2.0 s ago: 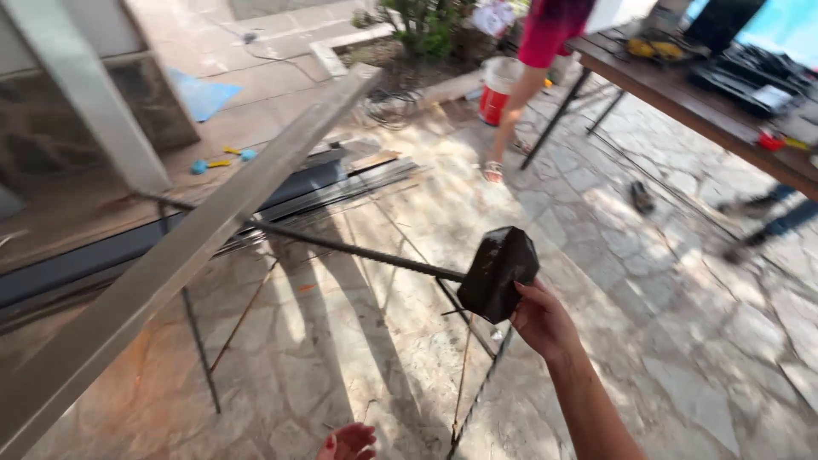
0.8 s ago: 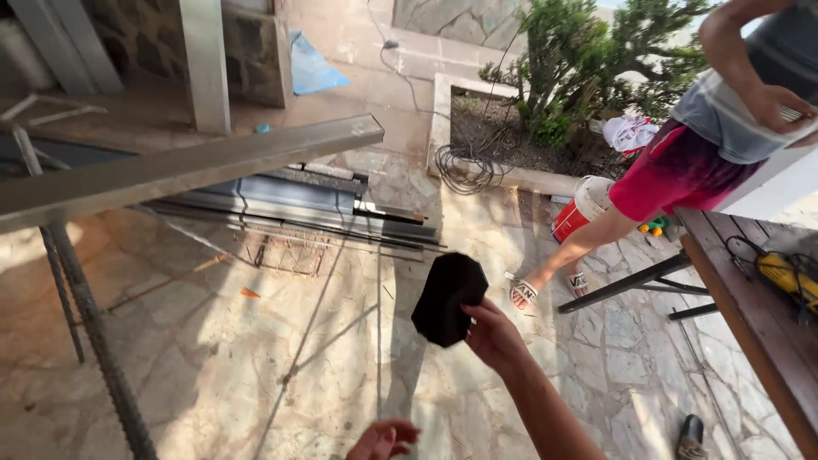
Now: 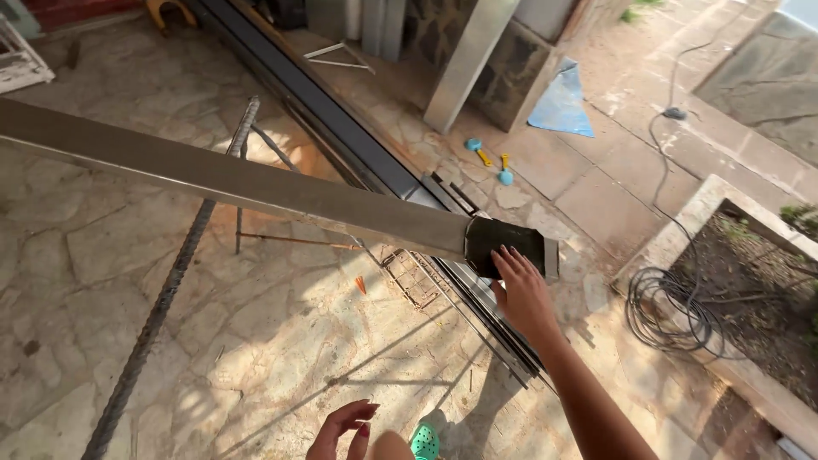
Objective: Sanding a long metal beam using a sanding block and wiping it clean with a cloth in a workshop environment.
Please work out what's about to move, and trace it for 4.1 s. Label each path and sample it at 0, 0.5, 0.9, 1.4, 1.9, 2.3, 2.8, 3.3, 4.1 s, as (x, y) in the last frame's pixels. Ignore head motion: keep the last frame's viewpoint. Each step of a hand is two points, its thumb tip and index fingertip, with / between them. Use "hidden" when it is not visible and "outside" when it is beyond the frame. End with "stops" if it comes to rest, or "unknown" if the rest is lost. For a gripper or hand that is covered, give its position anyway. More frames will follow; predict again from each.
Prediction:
black sanding pad: (506, 249) (515, 254) (496, 251) (499, 217) (485, 242) (479, 239) (544, 243) (468, 216) (397, 215)
left hand: (362, 428)/(368, 408) (355, 266)/(321, 204) (337, 239)/(333, 181) stops
right hand: (493, 281)/(497, 250) (458, 272)/(501, 231) (434, 251)/(489, 225) (434, 223)/(490, 203) (431, 254)/(486, 220) (425, 257)/(478, 216) (478, 243)/(527, 221) (414, 239)/(461, 203) (345, 252)/(390, 200)

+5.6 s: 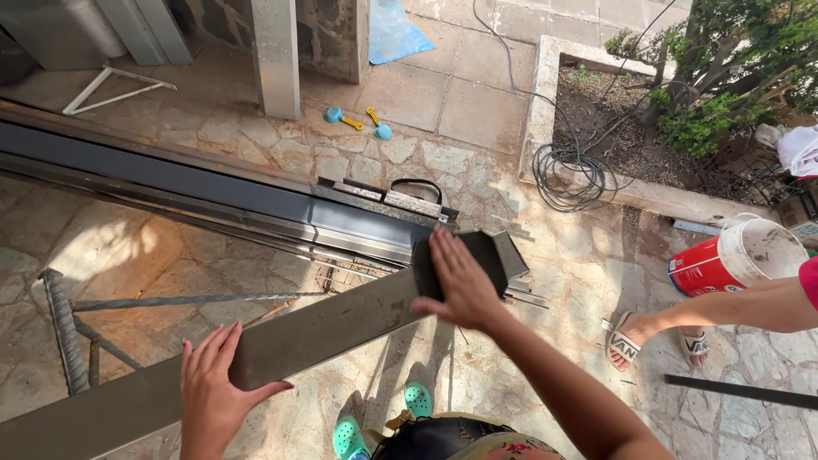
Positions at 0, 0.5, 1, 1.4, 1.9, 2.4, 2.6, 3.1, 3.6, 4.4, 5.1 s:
black sanding pad: (459, 266) (493, 278) (479, 259) (433, 281) (354, 339) (363, 337) (322, 332) (328, 364) (337, 342) (327, 334) (324, 334)
left hand: (288, 386)/(239, 323) (283, 387)/(237, 323) (289, 386)/(238, 324) (294, 385)/(240, 327) (249, 370)/(214, 325) (196, 386)/(195, 333) (189, 393)/(192, 335) (167, 398)/(183, 337) (164, 397)/(182, 340) (181, 384)/(185, 341) (191, 381)/(188, 341)
right hand: (417, 306)/(437, 238) (455, 323)/(465, 250) (427, 307)/(440, 236) (389, 348)/(393, 266) (324, 412)/(321, 319) (323, 407)/(323, 316) (285, 409)/(289, 318) (301, 442)/(286, 344) (304, 425)/(287, 334) (289, 372)/(294, 302) (288, 422)/(270, 363)

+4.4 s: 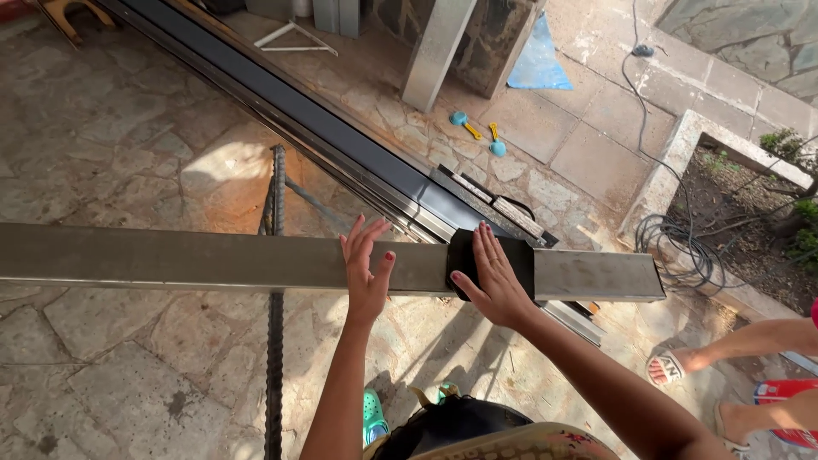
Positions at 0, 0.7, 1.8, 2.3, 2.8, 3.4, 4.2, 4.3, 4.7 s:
right hand: (450, 283)/(471, 231) (438, 321)/(443, 268) (426, 337)/(436, 278) (422, 323)/(436, 267) (433, 338)/(445, 278) (415, 346)/(427, 274) (420, 352)/(433, 280) (433, 335)/(449, 267) (434, 324)/(447, 259)

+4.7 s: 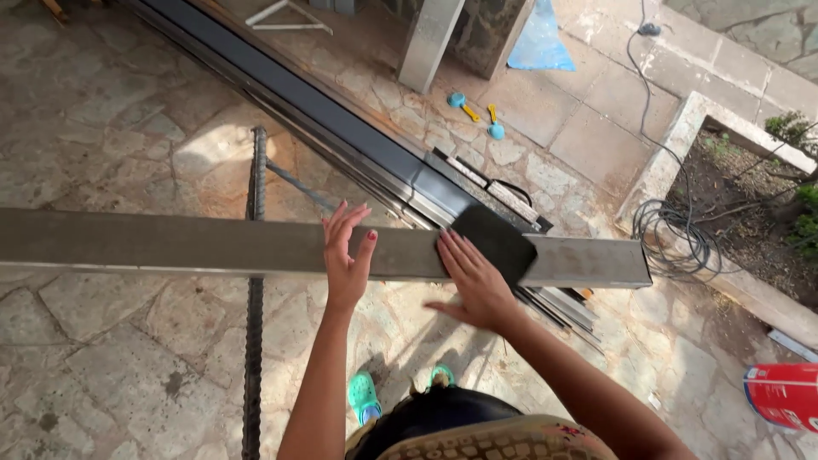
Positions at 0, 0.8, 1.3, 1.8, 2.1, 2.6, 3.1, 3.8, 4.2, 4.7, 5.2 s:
black sanding pad: (488, 247) (497, 241) (492, 256) (551, 264) (534, 265) (574, 255) (543, 245) (601, 243) (557, 239) (624, 256) (515, 252)
right hand: (415, 308)/(429, 242) (420, 299)/(444, 234) (425, 324)/(446, 253) (470, 313)/(496, 251) (462, 325)/(486, 257) (489, 302)/(515, 243) (478, 304)/(496, 248) (522, 294)/(546, 238) (484, 303)/(500, 238) (541, 275)/(582, 231) (442, 303)/(468, 238)

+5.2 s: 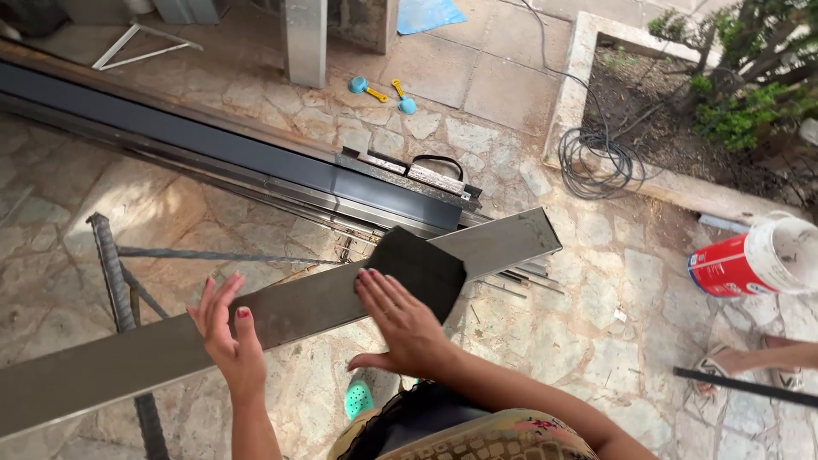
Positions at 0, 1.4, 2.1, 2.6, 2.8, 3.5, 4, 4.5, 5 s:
black sanding pad: (414, 275) (548, 250) (546, 241) (454, 276) (550, 247) (471, 280) (427, 268) (456, 258) (449, 334)
left hand: (242, 306)/(246, 281) (249, 311)/(254, 284) (245, 309)/(251, 281) (244, 308)/(251, 282) (245, 311)/(251, 282) (246, 307)/(249, 283) (247, 302)/(249, 280) (185, 339)/(225, 286) outside
right hand: (350, 360)/(363, 275) (475, 257)/(512, 215) (475, 253)/(510, 209) (382, 343)/(404, 266) (467, 267)/(502, 222) (413, 353)/(423, 282) (359, 350)/(363, 274) (397, 326)/(403, 257) (367, 333)/(307, 335)

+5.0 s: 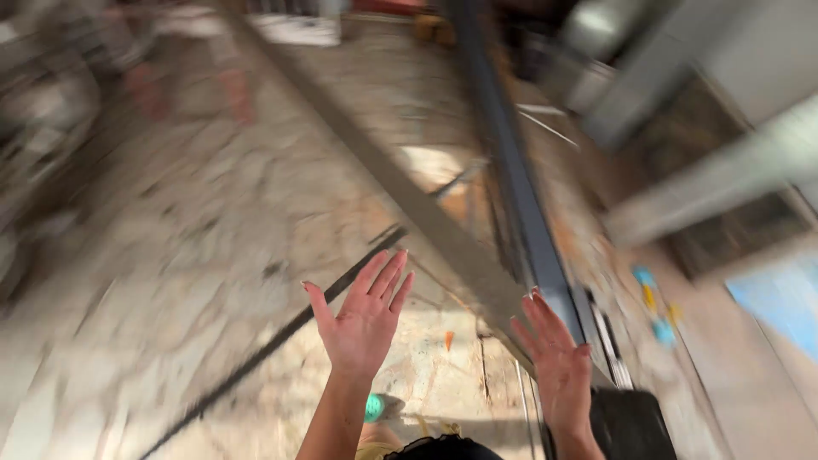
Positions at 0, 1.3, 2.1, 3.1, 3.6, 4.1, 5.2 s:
right hand: (584, 348)/(539, 306) outside outside outside outside outside outside

